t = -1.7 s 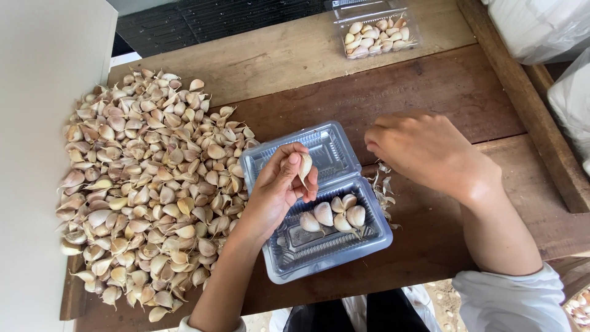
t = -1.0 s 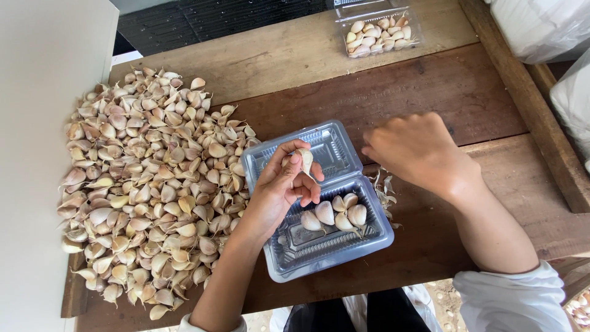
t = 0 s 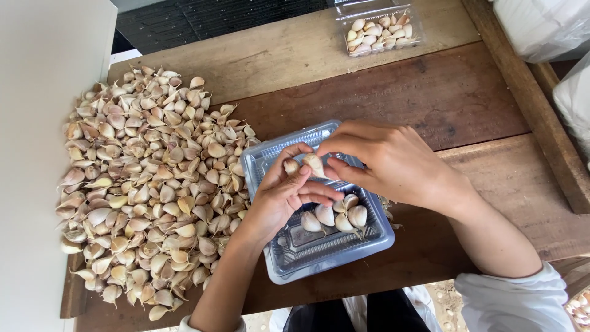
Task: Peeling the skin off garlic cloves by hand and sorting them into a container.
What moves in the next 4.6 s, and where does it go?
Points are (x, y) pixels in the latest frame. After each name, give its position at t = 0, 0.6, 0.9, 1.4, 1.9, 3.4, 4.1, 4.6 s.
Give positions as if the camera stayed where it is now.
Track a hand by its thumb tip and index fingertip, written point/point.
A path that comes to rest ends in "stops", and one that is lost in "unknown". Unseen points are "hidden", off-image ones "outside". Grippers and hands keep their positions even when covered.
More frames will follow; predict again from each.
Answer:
cream garlic clove with a thin tail: (313, 165) (312, 181) (306, 181) (314, 212) hidden (291, 221) stops
small purplish garlic clove: (291, 167) (293, 167) (286, 166) (271, 183) (257, 200) hidden (305, 214) (305, 214)
left hand: (308, 168)/(315, 154) (306, 172)/(318, 174) (298, 170)/(313, 171) (271, 201)/(278, 161) (265, 209)/(267, 189) (216, 178)/(223, 167) (217, 195)/(210, 189) (204, 194)/(198, 184)
right hand: (328, 165)/(318, 154) (314, 177)/(306, 168) (317, 188)/(295, 173) (324, 217)/(311, 209) (318, 216)/(300, 223) (304, 220)/(308, 215) (235, 177)/(234, 180) (222, 182)/(223, 187)

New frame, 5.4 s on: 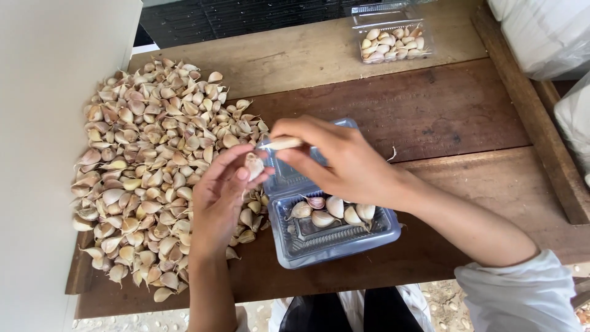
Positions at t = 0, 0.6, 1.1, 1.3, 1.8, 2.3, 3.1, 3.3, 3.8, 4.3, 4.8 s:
plump pinkish-white garlic clove: (254, 166) (332, 158) (329, 173) (327, 170) (327, 173) (327, 176) (330, 177) (327, 175) (326, 177) (326, 181) (326, 171)
slender yellowish garlic clove: (284, 143) (368, 145) hidden hidden hidden hidden hidden hidden hidden hidden hidden
left hand: (246, 173)/(252, 146) (330, 163)/(331, 137) (332, 186)/(322, 165) (329, 187)/(317, 164) (331, 186)/(325, 168) (331, 192)/(324, 169) (326, 195)/(326, 172) (324, 180)/(326, 166) (316, 174)/(328, 166) (318, 178)/(330, 169) (330, 184)/(334, 161)
right hand: (287, 154)/(269, 135) (363, 149)/(351, 152) (367, 168)/(353, 172) (352, 172)/(327, 154) (341, 175)/(338, 166) (338, 171)/(341, 168) (340, 172)/(340, 168) (343, 178)/(325, 156) (337, 181)/(330, 167) (333, 178)/(336, 171) (336, 177)/(345, 171)

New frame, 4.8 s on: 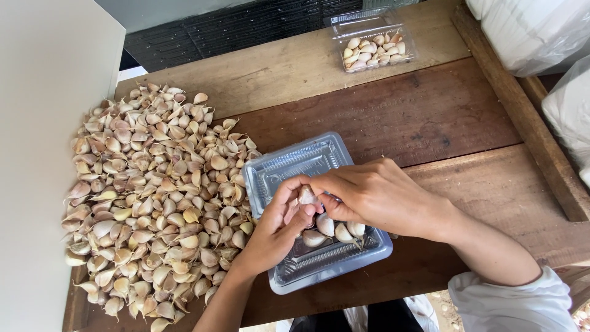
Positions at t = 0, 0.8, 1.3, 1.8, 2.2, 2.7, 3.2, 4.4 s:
plump pinkish-white garlic clove: (307, 196) (308, 190) (319, 206) (321, 215) (325, 220) (322, 217) (322, 217) (317, 205)
left hand: (312, 209)/(316, 183) (309, 204)/(316, 175) (327, 222)/(331, 192) (331, 232)/(333, 199) (332, 233)/(337, 206) (333, 236)/(327, 209) (331, 232)/(327, 207) (325, 223)/(326, 198)
right hand: (316, 203)/(326, 194) (395, 170)/(425, 180) (330, 211)/(304, 188) (325, 206)/(337, 207) (333, 214)/(336, 216) (335, 219)/(322, 205) (335, 214)/(336, 219) (383, 187)/(399, 194)

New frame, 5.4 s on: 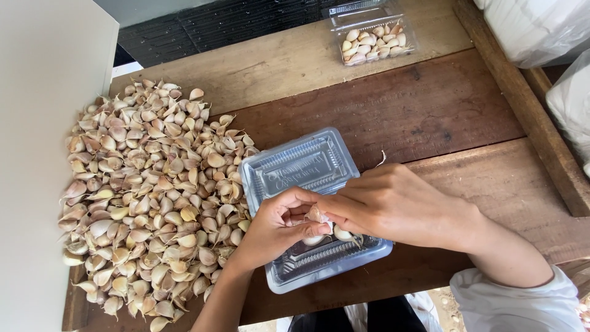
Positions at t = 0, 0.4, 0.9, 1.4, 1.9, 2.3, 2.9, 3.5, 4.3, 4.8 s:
plump pinkish-white garlic clove: (316, 214) (314, 207) (315, 197) (315, 208) (314, 204) (313, 206) (306, 210) (307, 203) (304, 201) (303, 194)
left hand: (326, 230)/(327, 205) (322, 224)/(325, 200) (313, 209)/(332, 189) (322, 219)/(330, 202) (317, 214)/(327, 195) (320, 217)/(327, 196) (321, 218)/(324, 198) (312, 214)/(317, 195) (297, 193)/(315, 190) (296, 193)/(315, 169)
right hand: (334, 210)/(310, 195) (333, 211)/(326, 209) (353, 192)/(346, 177) (323, 210)/(325, 201) (337, 213)/(340, 218) (350, 191)/(310, 187) (328, 212)/(326, 209) (318, 213)/(335, 210) (341, 209)/(351, 209) (362, 179)/(383, 171)

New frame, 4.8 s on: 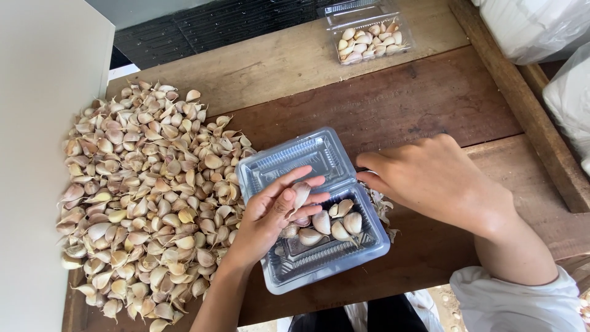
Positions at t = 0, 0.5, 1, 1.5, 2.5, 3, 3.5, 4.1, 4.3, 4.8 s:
plump pinkish-white garlic clove: (300, 195) (301, 202) (293, 195) (299, 204) (288, 217) (273, 211) (274, 214) (271, 211) stops
slender yellowish garlic clove: hidden hidden hidden (337, 196) (315, 198) (295, 197) (301, 202) (299, 194) stops
left hand: (292, 193)/(311, 169) (293, 198)/(314, 170) (289, 198)/(299, 181) (300, 205)/(303, 181) (317, 215)/(306, 197) (301, 212)/(288, 196) (302, 209)/(293, 190) (301, 203)/(295, 181) (299, 203)/(295, 184) (293, 205)/(301, 188)
right hand: (359, 178)/(379, 170) (315, 201)/(324, 194) (314, 199)/(319, 191) (335, 211)/(291, 190) (308, 174)/(279, 175) (302, 202)/(276, 178) (304, 189)/(281, 185) (310, 201)/(287, 185) (314, 198)/(297, 189) (311, 199)/(305, 189)

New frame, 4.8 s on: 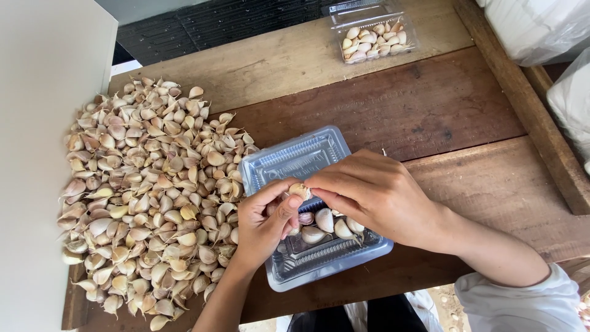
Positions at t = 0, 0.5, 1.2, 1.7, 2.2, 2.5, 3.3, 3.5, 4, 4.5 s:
slender yellowish garlic clove: (300, 191) (303, 194) (299, 185) (301, 188) (303, 189) (305, 190) (311, 195) (310, 200) (304, 205) (304, 202)
left hand: (297, 202)/(305, 185) (297, 200)/(308, 188) (292, 190)/(301, 181) (298, 196)/(304, 186) (296, 195)/(298, 191) (300, 198)/(300, 191) (308, 208)/(309, 182) (309, 213)/(313, 192) stops
right hand: (316, 195)/(310, 185) (318, 188)/(319, 193) (362, 178)/(364, 171) (323, 186)/(308, 186) (397, 162)/(377, 160) (316, 198)/(317, 187) (324, 196)/(325, 198) (318, 199)/(320, 199) (316, 202)/(325, 216) (320, 203)/(311, 205)

